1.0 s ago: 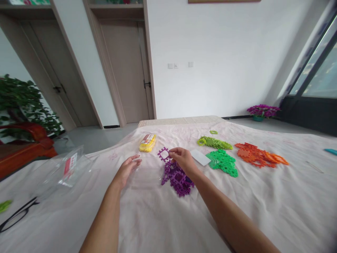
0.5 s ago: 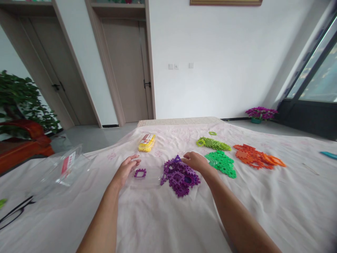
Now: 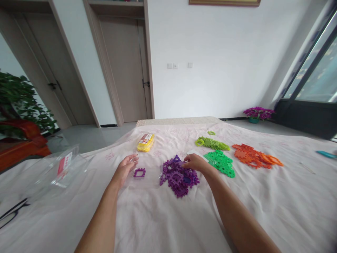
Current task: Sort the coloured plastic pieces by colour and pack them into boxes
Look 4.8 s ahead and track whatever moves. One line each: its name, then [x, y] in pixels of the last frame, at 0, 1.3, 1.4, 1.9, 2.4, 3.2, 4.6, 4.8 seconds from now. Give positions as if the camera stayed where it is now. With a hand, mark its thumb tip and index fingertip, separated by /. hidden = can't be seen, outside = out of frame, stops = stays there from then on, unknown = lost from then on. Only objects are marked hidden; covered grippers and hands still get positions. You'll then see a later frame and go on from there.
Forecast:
solid purple toothed piece: hidden [170, 158] [164, 160] [154, 167] [152, 172] [152, 172] hidden hidden
left hand: [136, 162]/[137, 156] [140, 156]/[143, 153] [140, 157]/[143, 153] [141, 158]/[144, 154] stops
right hand: [184, 166]/[185, 162] [173, 155]/[172, 153] [168, 156]/[167, 155] [164, 159]/[161, 158] [177, 164]/[180, 165] [168, 157]/[167, 159] [165, 157]/[161, 160] [158, 161]/[154, 160]

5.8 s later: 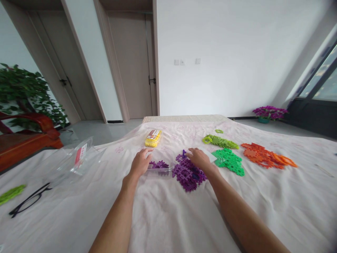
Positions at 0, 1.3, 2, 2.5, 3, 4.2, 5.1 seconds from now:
right hand: [188, 154]/[189, 150] [172, 153]/[170, 150] [184, 161]/[183, 161] [191, 167]/[186, 162] [179, 150]/[178, 151] [188, 165]/[185, 161] [168, 155]/[168, 151]

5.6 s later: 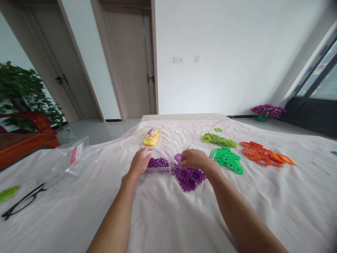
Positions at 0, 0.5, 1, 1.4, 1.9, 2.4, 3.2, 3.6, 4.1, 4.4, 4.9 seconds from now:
purple window grid piece: hidden hidden hidden hidden hidden hidden hidden [179, 158] [180, 153] [171, 146] hidden
left hand: [150, 154]/[153, 149] [150, 154]/[153, 149] [150, 154]/[153, 149] [150, 154]/[154, 149] [150, 154]/[154, 149] [150, 153]/[153, 149] [151, 153]/[153, 149] [154, 162]/[154, 149] [153, 162]/[153, 149] [151, 162]/[154, 149] [155, 161]/[154, 149]
right hand: [182, 167]/[182, 163] [188, 165]/[185, 162] [173, 153]/[170, 150] [180, 153]/[177, 152] [180, 169]/[178, 161] [185, 147]/[186, 148] [177, 147]/[175, 146] [183, 158]/[183, 154] [185, 152]/[185, 150] [176, 144]/[177, 145] [180, 162]/[179, 158]

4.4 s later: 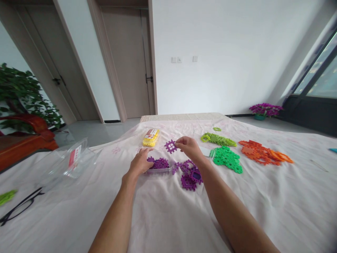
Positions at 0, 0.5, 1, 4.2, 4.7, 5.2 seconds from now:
right hand: [176, 145]/[176, 145] [179, 162]/[179, 158] [176, 169]/[176, 163] [169, 157]/[163, 154] [180, 155]/[175, 153] [187, 168]/[183, 165]

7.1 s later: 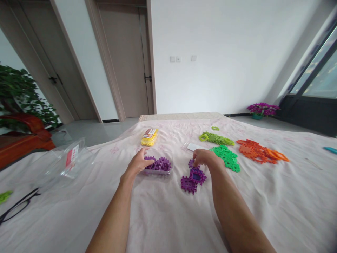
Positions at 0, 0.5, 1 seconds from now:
purple plastic piece: [193, 164] [181, 147] hidden
right hand: [197, 167]/[195, 162] [183, 146]/[184, 146] [162, 157]/[156, 154]

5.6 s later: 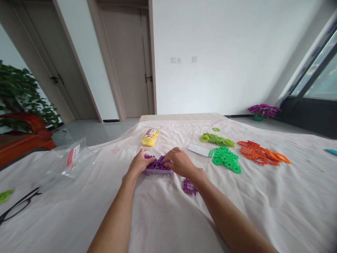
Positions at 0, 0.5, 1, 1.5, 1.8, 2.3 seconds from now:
purple square grid piece: hidden hidden [200, 173] [199, 176] [194, 158] hidden
right hand: [167, 163]/[163, 164] [173, 158]/[168, 157] [203, 176]/[197, 168] [203, 170]/[199, 170] [197, 155]/[197, 156] [168, 154]/[167, 152]

